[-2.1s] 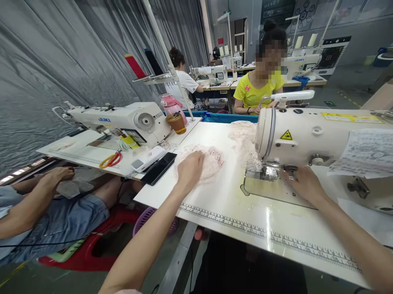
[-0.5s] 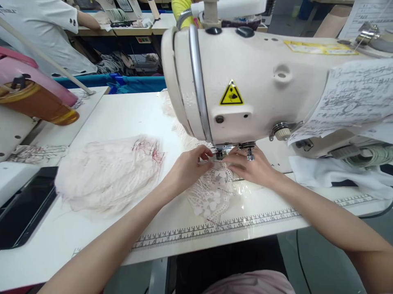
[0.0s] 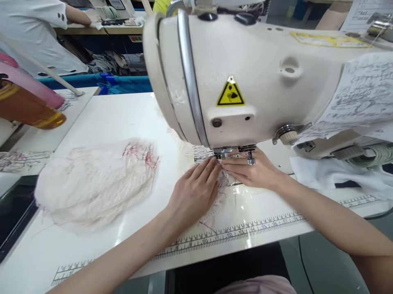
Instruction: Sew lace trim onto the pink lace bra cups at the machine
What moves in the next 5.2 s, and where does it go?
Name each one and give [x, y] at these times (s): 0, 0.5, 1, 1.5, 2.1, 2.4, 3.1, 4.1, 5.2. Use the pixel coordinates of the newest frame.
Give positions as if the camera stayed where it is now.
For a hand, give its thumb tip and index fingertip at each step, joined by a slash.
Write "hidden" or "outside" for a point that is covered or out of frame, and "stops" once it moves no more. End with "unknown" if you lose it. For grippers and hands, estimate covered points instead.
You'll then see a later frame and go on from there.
pink lace bra cup: [211, 193] [208, 188] [207, 184] [204, 180] [201, 178] [202, 172] [206, 168] [208, 169] [204, 164]
left hand: [219, 182]/[222, 165] [213, 179]/[220, 162] [211, 176]/[219, 161] [210, 176]/[218, 160] [195, 222]/[211, 219] [191, 185]/[194, 182] [206, 176]/[217, 170] [209, 180]/[219, 164] [207, 180]/[219, 168]
right hand: [229, 171]/[222, 169] [227, 171]/[219, 166] [225, 173]/[219, 164] [224, 172]/[219, 166] [246, 168]/[222, 172] [227, 177]/[218, 174] [225, 174]/[218, 177] [223, 172]/[218, 175] [228, 169]/[219, 172]

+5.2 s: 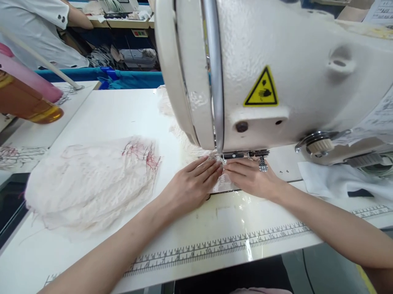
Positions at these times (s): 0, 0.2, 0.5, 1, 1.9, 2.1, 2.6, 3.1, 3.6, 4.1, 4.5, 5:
pink lace bra cup: [209, 166] [210, 166] [209, 165] [209, 163] [206, 159] [204, 158] [205, 157] [208, 166] stops
left hand: [213, 183]/[224, 171] [207, 180]/[221, 170] [207, 180]/[221, 167] [214, 181]/[221, 166] [218, 180]/[223, 166] [217, 178]/[222, 164] [214, 177]/[217, 175] [211, 182]/[212, 185] [217, 185]/[212, 192] [217, 188]/[222, 185] [215, 186]/[225, 166] [216, 186]/[226, 168]
right hand: [234, 173]/[225, 175] [231, 174]/[222, 179] [231, 175]/[222, 179] [232, 174]/[221, 178] [235, 165]/[231, 167] [235, 164]/[230, 168] [236, 168]/[223, 172] [228, 183]/[223, 186] [227, 192]/[225, 189] [227, 187]/[222, 191] stops

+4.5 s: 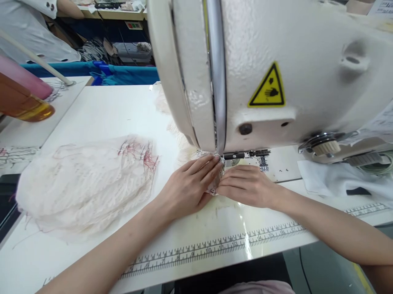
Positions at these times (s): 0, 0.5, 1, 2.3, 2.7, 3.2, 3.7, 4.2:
pink lace bra cup: [206, 166] [207, 165] [206, 165] [204, 162] [203, 158] [200, 155] [199, 153] [198, 152]
left hand: [215, 186]/[224, 166] [215, 186]/[226, 168] [218, 185]/[226, 166] [216, 179]/[218, 171] [213, 177]/[216, 171] [212, 175]/[217, 164] [214, 178]/[222, 164] [214, 176]/[222, 162]
right hand: [225, 188]/[220, 192] [225, 188]/[219, 192] [230, 181]/[223, 186] [229, 177]/[221, 182] [230, 174]/[220, 179] [229, 170]/[221, 173] [231, 163]/[225, 162] [231, 160]/[221, 158]

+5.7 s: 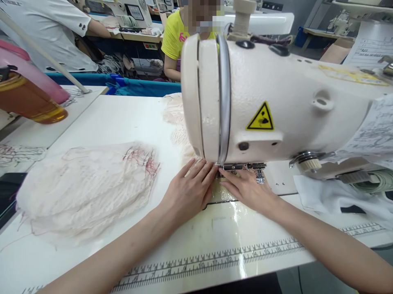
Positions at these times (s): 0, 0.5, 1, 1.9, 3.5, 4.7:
pink lace bra cup: [89, 190] [89, 190] [103, 193] hidden [213, 236] [215, 209]
left hand: [212, 184]/[217, 169] [216, 187]/[219, 170] [98, 173]/[106, 178] unknown
right hand: [224, 183]/[220, 170] [235, 174]/[234, 170] [234, 173]/[235, 172] [234, 173]/[235, 170] [239, 168]/[235, 170] [241, 176]/[228, 175]

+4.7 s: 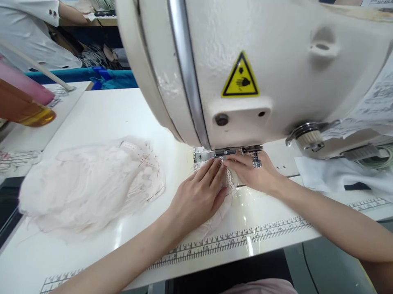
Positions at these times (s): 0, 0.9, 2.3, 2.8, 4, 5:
pink lace bra cup: [213, 197] [208, 187] [215, 180] [212, 178] [211, 173] [201, 168]
left hand: [226, 188]/[225, 167] [221, 182]/[223, 163] [214, 185]/[217, 190] [213, 187]/[217, 187] [219, 188]/[226, 174] [203, 181]/[214, 173]
right hand: [238, 163]/[226, 162] [237, 163]/[222, 158] [230, 183]/[229, 188] [229, 190]/[225, 189] [229, 176]/[226, 175] [222, 176]/[216, 180]

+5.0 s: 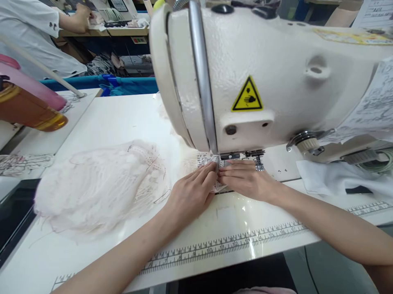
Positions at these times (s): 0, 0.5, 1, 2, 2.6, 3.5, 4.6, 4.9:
left hand: [208, 184]/[218, 176] [216, 183]/[222, 168] [221, 184]/[226, 169] [216, 180]/[219, 177] [210, 179]/[219, 166] [217, 180]/[222, 164] [211, 179]/[224, 167] [213, 180]/[222, 165]
right hand: [226, 179]/[220, 183] [229, 176]/[222, 178] [234, 169]/[227, 174] [233, 170]/[223, 173] [230, 175]/[220, 181] [235, 168]/[229, 171] [230, 171]/[220, 175] [229, 171]/[221, 175]

